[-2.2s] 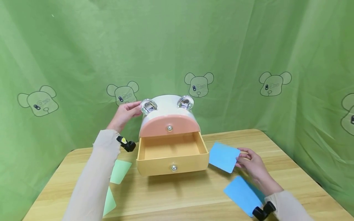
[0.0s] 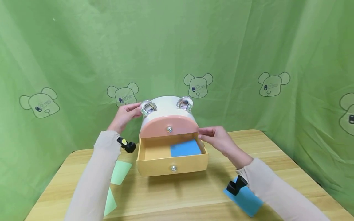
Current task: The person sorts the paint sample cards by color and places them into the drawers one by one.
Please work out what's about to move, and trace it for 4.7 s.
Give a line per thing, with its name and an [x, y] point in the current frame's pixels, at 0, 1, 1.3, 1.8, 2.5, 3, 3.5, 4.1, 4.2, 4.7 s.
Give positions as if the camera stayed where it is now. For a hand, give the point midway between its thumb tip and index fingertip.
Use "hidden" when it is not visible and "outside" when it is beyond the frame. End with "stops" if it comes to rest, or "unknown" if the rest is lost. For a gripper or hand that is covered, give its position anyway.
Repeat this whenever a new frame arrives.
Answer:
blue paint sample card: [245, 198] [245, 198] [245, 198] [245, 198] [245, 198] [242, 188] [239, 184] [237, 183] [236, 182] [233, 178]
right hand: [207, 132] [243, 165] [250, 172] [257, 181] [264, 190] [256, 184] [255, 185] [252, 185] [251, 183] [251, 179]

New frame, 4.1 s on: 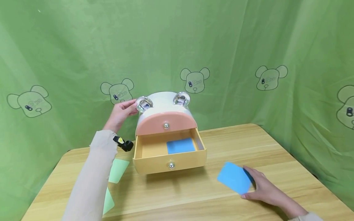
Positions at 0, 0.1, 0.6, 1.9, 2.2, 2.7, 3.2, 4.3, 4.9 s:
blue paint sample card: [235, 179] [234, 178] [231, 174] [230, 171] [228, 164] [230, 144] [211, 135] [178, 144] [176, 144]
right hand: [250, 180] [249, 178] [250, 174] [249, 171] [248, 164] [250, 145] [232, 135] [200, 139] [201, 139]

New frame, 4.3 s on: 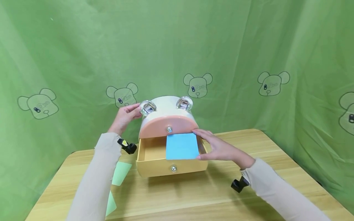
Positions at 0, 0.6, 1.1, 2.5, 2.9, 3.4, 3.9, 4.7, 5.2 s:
yellow drawer: [172, 157] [172, 157] [172, 157] [172, 157] [172, 153] [171, 147] [170, 144] stops
right hand: [203, 142] [203, 143] [193, 160] [180, 170] [180, 163] [180, 153] [179, 148] [179, 146] [182, 158]

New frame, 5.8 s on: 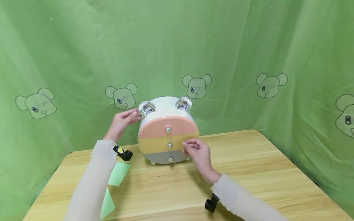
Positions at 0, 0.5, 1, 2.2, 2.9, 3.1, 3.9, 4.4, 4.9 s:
gray drawer: [168, 157] [168, 157] [168, 157] [171, 154] [172, 155] [172, 157] [174, 163] [174, 167] [174, 170]
left hand: [147, 111] [140, 126] [166, 153] [180, 157] [181, 159] [181, 160] [184, 170] [185, 177] [185, 181]
right hand: [192, 143] [206, 112] [197, 96] [195, 97] stops

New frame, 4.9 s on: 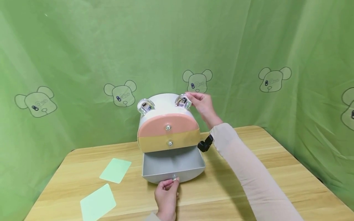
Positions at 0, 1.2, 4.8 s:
left hand: [185, 179] [166, 200] unknown

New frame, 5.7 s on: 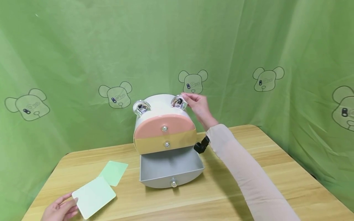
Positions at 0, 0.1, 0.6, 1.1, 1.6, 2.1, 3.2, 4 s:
light green paint sample card: hidden [95, 191] [130, 173] [154, 163] [153, 165] [169, 168] stops

